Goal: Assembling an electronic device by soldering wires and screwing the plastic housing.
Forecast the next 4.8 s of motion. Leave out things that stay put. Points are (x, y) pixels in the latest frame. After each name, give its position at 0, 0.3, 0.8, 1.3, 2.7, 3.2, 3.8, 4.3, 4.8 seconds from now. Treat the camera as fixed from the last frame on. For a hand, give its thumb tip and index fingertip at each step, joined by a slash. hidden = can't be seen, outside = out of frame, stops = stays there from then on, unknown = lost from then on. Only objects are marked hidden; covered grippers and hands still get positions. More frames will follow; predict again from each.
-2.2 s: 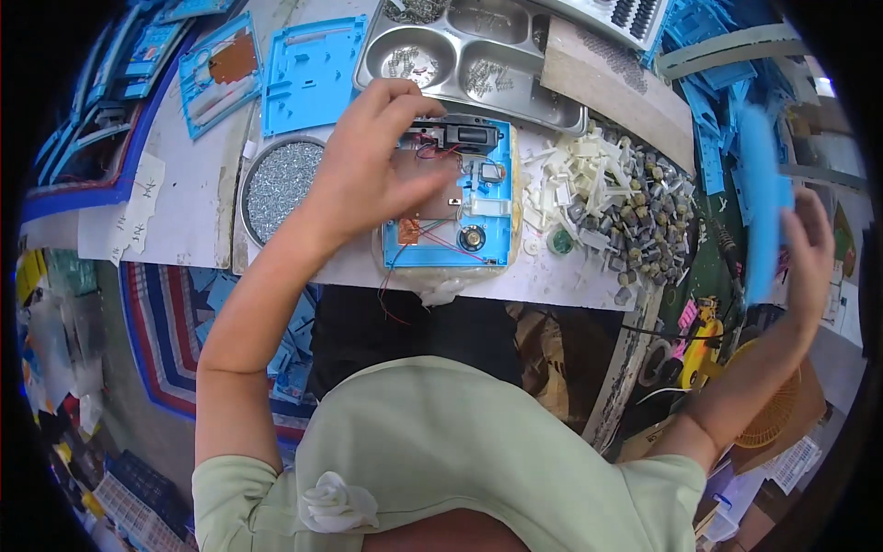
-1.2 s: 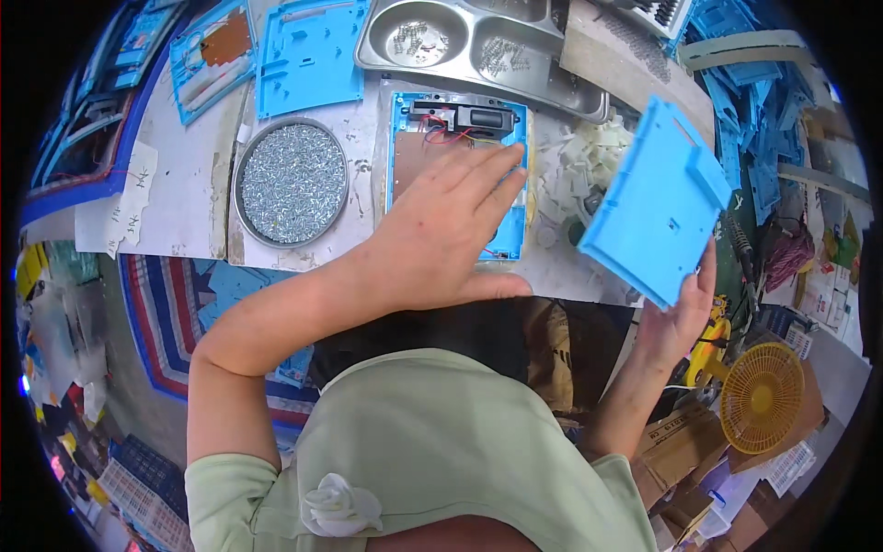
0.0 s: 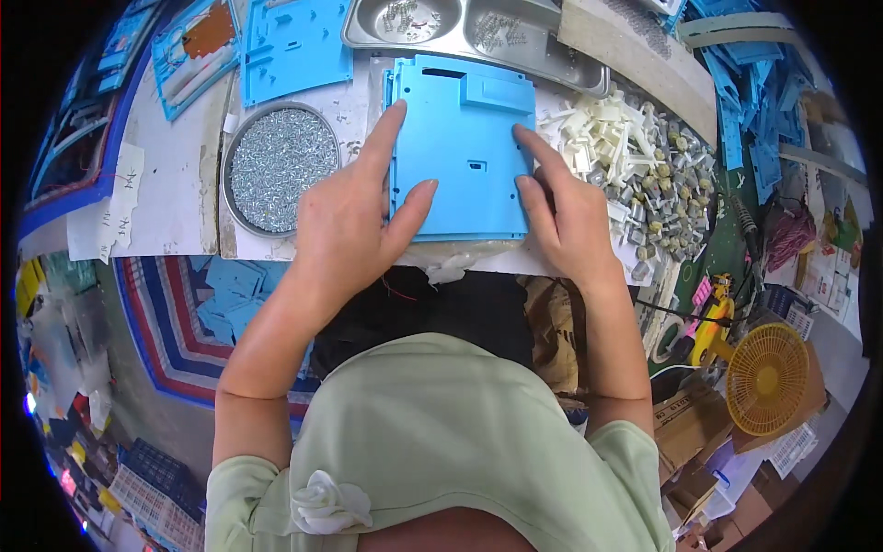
left hand: (428, 189)/(393, 110) (412, 201)/(381, 137) (395, 198)/(378, 151) (294, 187)/(285, 189) (389, 90)/(374, 100) (397, 102)/(391, 96) (386, 102)/(375, 108) (394, 102)/(376, 107) (446, 166)/(455, 150)
right hand: (518, 181)/(522, 129) (520, 189)/(522, 145) (517, 183)/(499, 143) (482, 133)/(468, 110) (546, 84)/(544, 75) (539, 160)/(538, 145) (522, 152)/(519, 139) (519, 149)/(517, 137) (514, 154)/(508, 137)

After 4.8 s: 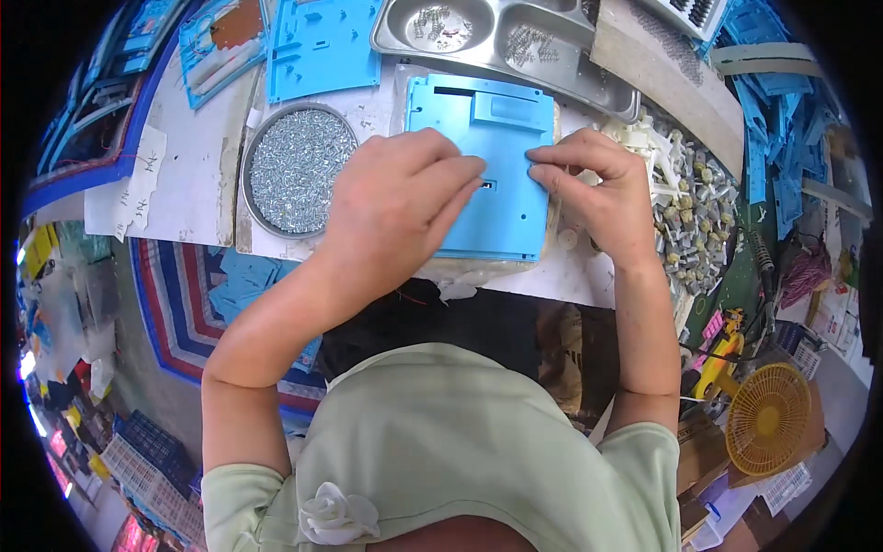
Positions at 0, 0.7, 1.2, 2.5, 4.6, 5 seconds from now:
grey electric screwdriver: outside outside outside hidden (663, 381) (637, 279)
left hand: (468, 183)/(478, 168) (455, 203)/(484, 179) (343, 165)/(345, 140) (358, 200)/(347, 194) (448, 203)/(446, 198) (460, 213)/(454, 206)
right hand: (537, 175)/(532, 157) (585, 202)/(587, 170) (444, 156)/(436, 117) unknown

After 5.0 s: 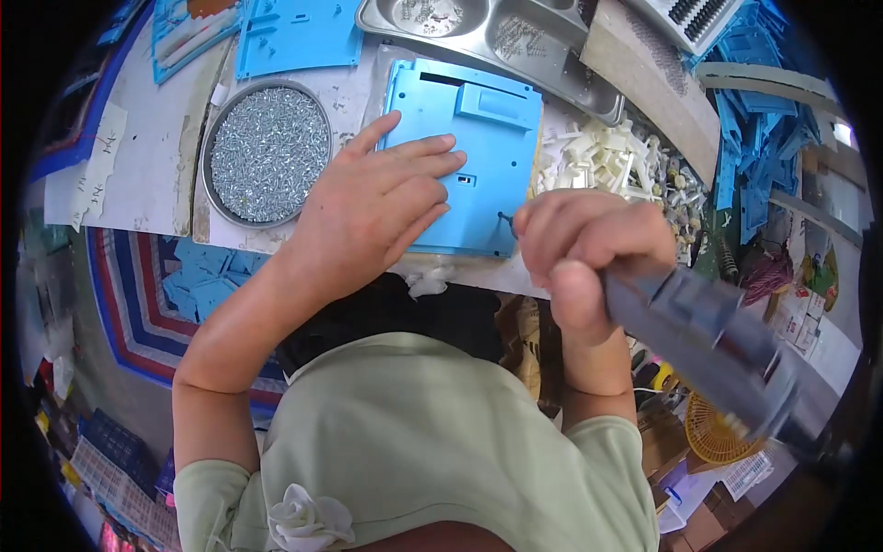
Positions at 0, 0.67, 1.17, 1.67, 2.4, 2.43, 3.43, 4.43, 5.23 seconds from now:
grey electric screwdriver: (697, 338) (740, 108) (687, 21) (763, 99) (688, 370) (694, 358) outside outside (76, 302)
left hand: (434, 206)/(429, 199) (433, 211)/(436, 198) (433, 217)/(440, 202) (443, 207)/(446, 195) (430, 222)/(427, 209) (429, 219)/(427, 206) (412, 203)/(409, 199) (413, 199)/(407, 195) (390, 213)/(393, 197)
right hand: (549, 271)/(589, 258) (642, 137)/(659, 137) (590, 25)/(609, 50) (787, 169)/(773, 95) (714, 397)/(721, 276) (721, 404)/(730, 279) outside outside (581, 341)/(518, 167)

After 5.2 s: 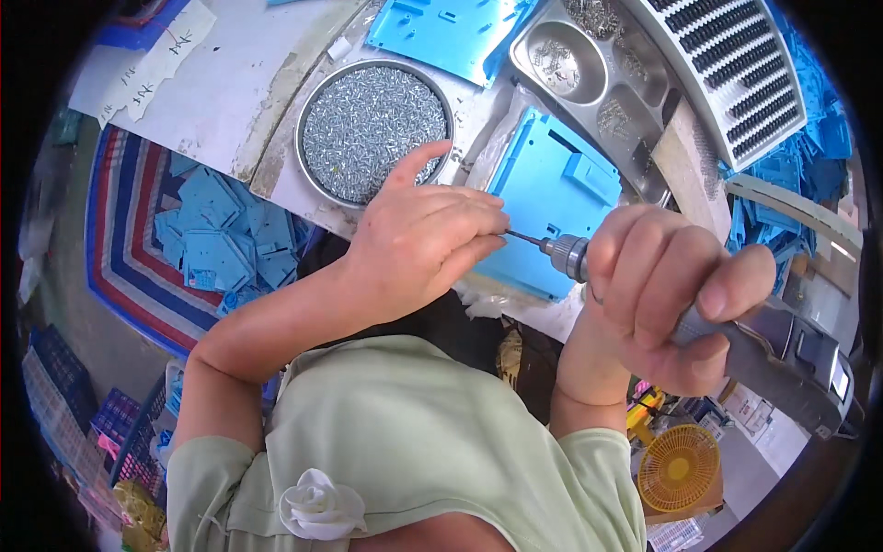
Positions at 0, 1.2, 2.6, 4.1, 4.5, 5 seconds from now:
grey electric screwdriver: (738, 335) (693, 263) (730, 353) (722, 337) (731, 388) (774, 249)
left hand: (484, 238)/(499, 227) (395, 140)/(380, 136) (526, 248)/(557, 234) (202, 232)/(176, 212) (544, 358)/(528, 335) (315, 2)/outside
right hand: (717, 368)/(720, 302) (564, 252)/(571, 213) (723, 332)/(733, 310) (685, 369)/(691, 300) (704, 451)/(702, 366) (764, 266)/(769, 204)

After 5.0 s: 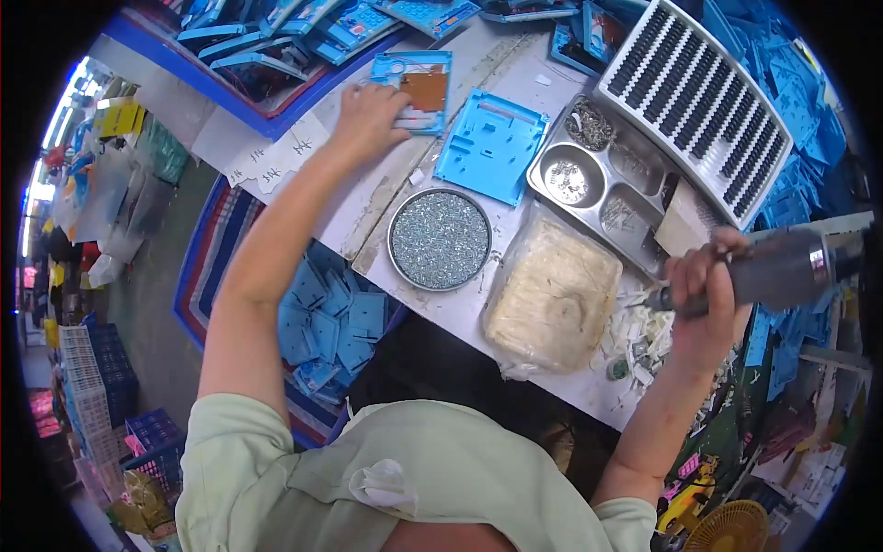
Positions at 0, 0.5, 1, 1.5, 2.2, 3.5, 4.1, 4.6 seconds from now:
grey electric screwdriver: (759, 273) (750, 250) (741, 230) (732, 212) stops
blue device housing with circuit board and white module: (411, 92) (536, 346) (580, 311) (561, 294) stops
left hand: (402, 136)/(407, 100) (466, 342)/(520, 363) (506, 354)/(549, 344) (506, 347)/(534, 340) (516, 374)/(529, 371) (476, 342)/(493, 332) (481, 334)/(497, 324) (479, 333)/(496, 325)
right hand: (718, 278)/(725, 230) (612, 253)/(537, 265) (599, 333)/(626, 292) (588, 331)/(598, 300) (542, 364)/(556, 336) (736, 180)/(739, 177) (573, 341)/(572, 329) (596, 338)/(600, 325)

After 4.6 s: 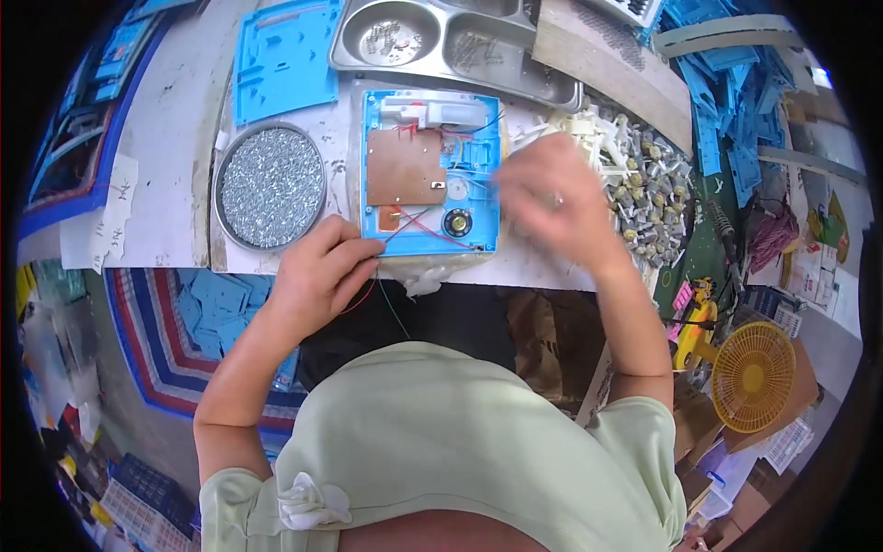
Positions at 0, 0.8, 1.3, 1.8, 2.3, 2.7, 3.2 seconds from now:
white plastic lever: hidden (591, 184) (519, 245) (492, 267) (557, 292) (564, 277) (500, 194)
left hand: (367, 261)/(378, 245) (494, 63)/(490, 56) (451, 259)/(472, 254) (452, 258)/(468, 275) (480, 180)/(475, 168) (465, 181)/(469, 171) (434, 162)/(436, 148)
right hand: (506, 204)/(504, 187) (584, 190)/(601, 192) (520, 263)/(511, 235) (512, 291)/(489, 268) (542, 323)/(550, 270) (557, 306)/(554, 260) (517, 208)/(516, 183)

